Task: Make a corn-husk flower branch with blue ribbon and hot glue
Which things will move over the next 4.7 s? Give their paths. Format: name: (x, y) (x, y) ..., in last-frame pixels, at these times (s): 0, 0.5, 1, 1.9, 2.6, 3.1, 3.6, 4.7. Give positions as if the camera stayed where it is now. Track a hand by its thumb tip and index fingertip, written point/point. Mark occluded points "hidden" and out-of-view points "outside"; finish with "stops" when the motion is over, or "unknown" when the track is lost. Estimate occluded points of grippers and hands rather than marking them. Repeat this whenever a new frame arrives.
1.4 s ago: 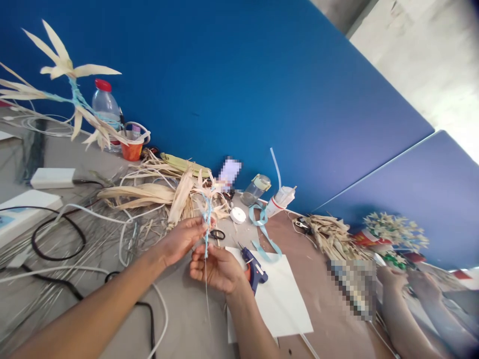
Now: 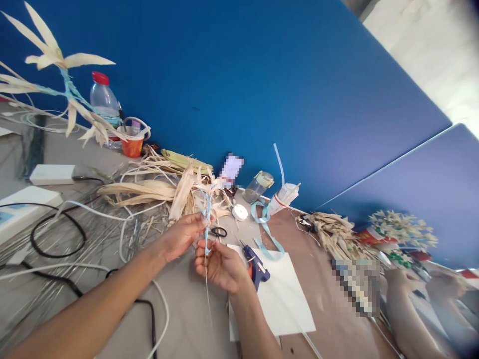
corn-husk flower branch with blue ribbon: (208, 212) (211, 218) (209, 218) (211, 217) (207, 214) (210, 217) (210, 220) (216, 222)
right hand: (213, 238)/(201, 246) (200, 256)/(207, 260) (206, 254)/(216, 264) (206, 257)/(208, 264) (221, 237)/(208, 242) (206, 258)/(206, 260) (201, 256)/(204, 254) (208, 246)/(210, 253)

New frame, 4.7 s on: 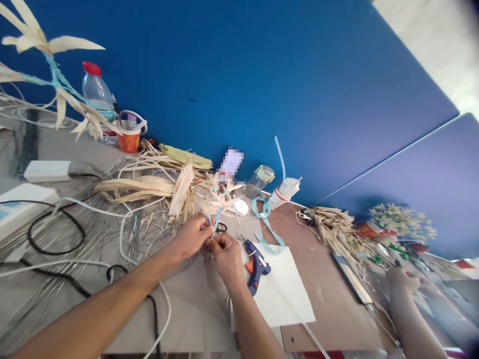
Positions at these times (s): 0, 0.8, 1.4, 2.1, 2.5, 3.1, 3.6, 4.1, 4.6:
blue hot glue gun: (257, 262) (257, 262) (257, 262) (257, 262) (257, 262) (257, 265) (263, 261) (277, 261) (257, 249)
left hand: (216, 229)/(215, 230) (218, 225)/(216, 232) (216, 225)/(218, 227) (214, 227)/(213, 226) (214, 227)/(213, 223) (213, 224)/(210, 220) (213, 221)/(210, 216) (209, 220)/(207, 214) (213, 226)/(214, 223)
right hand: (209, 241)/(211, 248) (214, 235)/(215, 242) (211, 240)/(211, 246) (210, 241)/(212, 250) (229, 243)/(221, 242) (259, 274)/(265, 299) (264, 269)/(264, 282) (281, 264)/(278, 263) (242, 256)/(246, 248)

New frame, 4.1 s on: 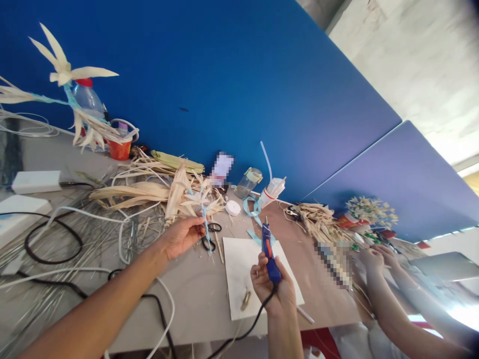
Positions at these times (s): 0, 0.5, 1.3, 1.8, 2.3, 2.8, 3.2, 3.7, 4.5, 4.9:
corn-husk flower branch with blue ribbon: (204, 213) (208, 217) (216, 217) (220, 217) (217, 218) (214, 217) (211, 211) (206, 213) stops
blue hot glue gun: (269, 251) (251, 240) (229, 231) (229, 230) (230, 231) (228, 230) (236, 228) (240, 250) (244, 251) (243, 254)
left hand: (205, 220)/(203, 215) (209, 226)/(210, 223) (215, 227)/(213, 226) (215, 227)/(215, 233) (219, 230)/(216, 235) (218, 231)/(214, 232) (216, 226)/(211, 226) (212, 224)/(209, 223) (213, 228)/(210, 230) (212, 228)/(208, 228)
right hand: (272, 255)/(269, 254) (237, 249)/(240, 242) (215, 237)/(214, 234) (217, 239)/(217, 234) (215, 239)/(217, 234) (213, 238)/(215, 234) (227, 234)/(226, 230) (229, 262)/(228, 261) (233, 261)/(232, 263) (232, 265)/(231, 267)

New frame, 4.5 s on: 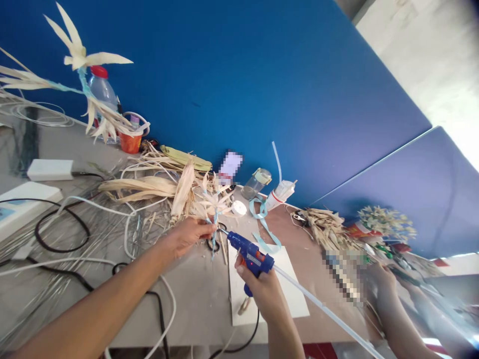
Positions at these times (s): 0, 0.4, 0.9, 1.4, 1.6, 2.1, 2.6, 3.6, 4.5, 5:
corn-husk flower branch with blue ribbon: (216, 214) (214, 214) (212, 216) (205, 217) (208, 218) (226, 213) (217, 220) (208, 212) stops
blue hot glue gun: (251, 256) (251, 259) (258, 257) (240, 237) (241, 237) (254, 232) (247, 233) (246, 259) (242, 260) (241, 260)
left hand: (219, 228)/(215, 230) (218, 228)/(213, 228) (215, 226)/(213, 220) (209, 227)/(210, 225) (214, 228)/(213, 225) (228, 228)/(226, 228) (222, 229)/(216, 229) (219, 222)/(208, 224) stops
right hand: (238, 264)/(237, 266) (237, 268)/(235, 269) (245, 267)/(242, 263) (226, 243)/(221, 236) (221, 243)/(219, 235) (229, 233)/(233, 232) (222, 237)/(226, 234) (234, 267)/(233, 270) (231, 268)/(231, 265) (230, 268)/(231, 269)

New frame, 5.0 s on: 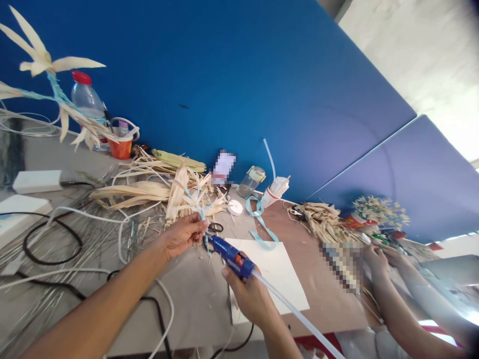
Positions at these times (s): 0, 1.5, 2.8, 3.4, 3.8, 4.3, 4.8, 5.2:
blue hot glue gun: (235, 259) (257, 250) stops
left hand: (212, 223)/(201, 225) (210, 224)/(201, 223) (212, 228)/(207, 229) stops
right hand: (226, 267)/(228, 269) (257, 251)/(246, 250) (226, 235)/(216, 240) (210, 236)/(206, 239) stops

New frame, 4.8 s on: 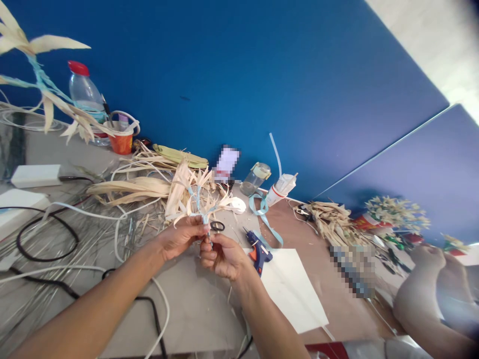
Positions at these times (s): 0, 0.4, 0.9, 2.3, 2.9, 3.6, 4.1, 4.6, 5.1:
corn-husk flower branch with blue ribbon: (205, 217) (205, 217) (205, 217) (204, 225) (215, 212) (214, 212) (213, 213) (213, 214) (208, 214)
left hand: (213, 228)/(209, 231) (213, 228)/(209, 230) (213, 227)/(210, 231) (214, 229)/(211, 230) (218, 229)/(222, 226) (218, 223)/(213, 222) (217, 226)/(215, 224) (219, 229)/(218, 228) (219, 228)/(217, 228)
right hand: (209, 238)/(210, 240) (208, 238)/(209, 240) (209, 237)/(211, 238) (212, 247)/(214, 247) (219, 230)/(220, 232) (218, 230)/(220, 233) (216, 234)/(217, 237) stops

